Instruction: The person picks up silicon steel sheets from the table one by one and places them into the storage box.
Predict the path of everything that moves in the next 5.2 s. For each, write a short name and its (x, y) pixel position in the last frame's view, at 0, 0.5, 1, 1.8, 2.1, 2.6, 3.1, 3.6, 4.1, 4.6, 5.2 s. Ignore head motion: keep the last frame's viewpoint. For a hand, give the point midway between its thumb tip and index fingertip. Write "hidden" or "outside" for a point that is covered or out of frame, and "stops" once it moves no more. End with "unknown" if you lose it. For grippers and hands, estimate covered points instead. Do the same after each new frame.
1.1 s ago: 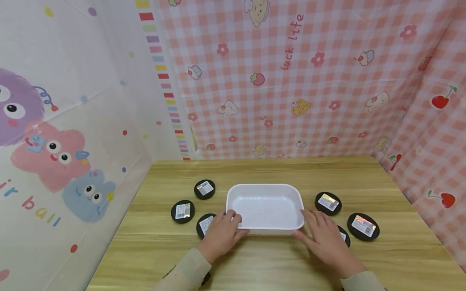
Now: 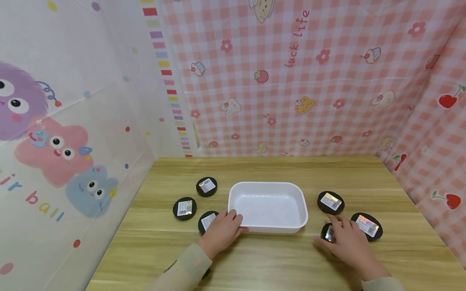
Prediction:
black round steel sheet with label: (332, 234) (335, 235) (334, 235) (334, 234) (331, 231) (327, 223) (322, 217) (322, 212) (318, 208) (311, 206) (302, 204)
right hand: (314, 222) (320, 226) (325, 229) (328, 232) (326, 229) (321, 221) (316, 214) (316, 209) (312, 206) (305, 204) (297, 202)

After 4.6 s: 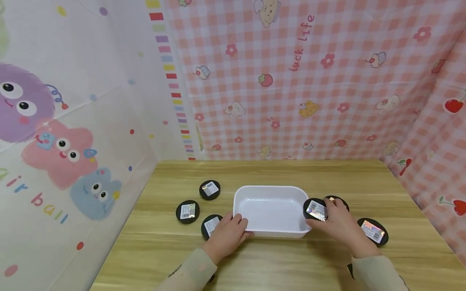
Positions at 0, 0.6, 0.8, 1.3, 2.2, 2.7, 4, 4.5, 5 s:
black round steel sheet with label: (316, 210) (308, 208) (305, 207) (299, 207) (289, 203) (283, 202) (268, 201) (263, 202) (261, 203)
right hand: (309, 208) (302, 206) (299, 205) (293, 205) (283, 200) (277, 199) (265, 200) (260, 201) (258, 203)

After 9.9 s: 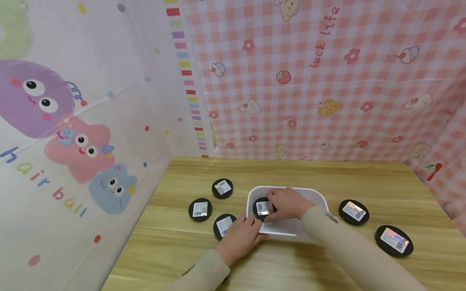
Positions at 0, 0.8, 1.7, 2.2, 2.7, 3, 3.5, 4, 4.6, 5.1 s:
right hand: (265, 207) (270, 201) (280, 204) (285, 203) (292, 204) (295, 205) (302, 205) (306, 204) (312, 203) (316, 202)

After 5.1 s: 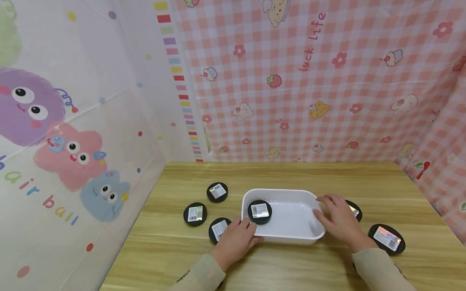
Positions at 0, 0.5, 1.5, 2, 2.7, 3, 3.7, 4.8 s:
right hand: (310, 203) (315, 202) (323, 200) (328, 200) (329, 200) (330, 200) (332, 198) (337, 202)

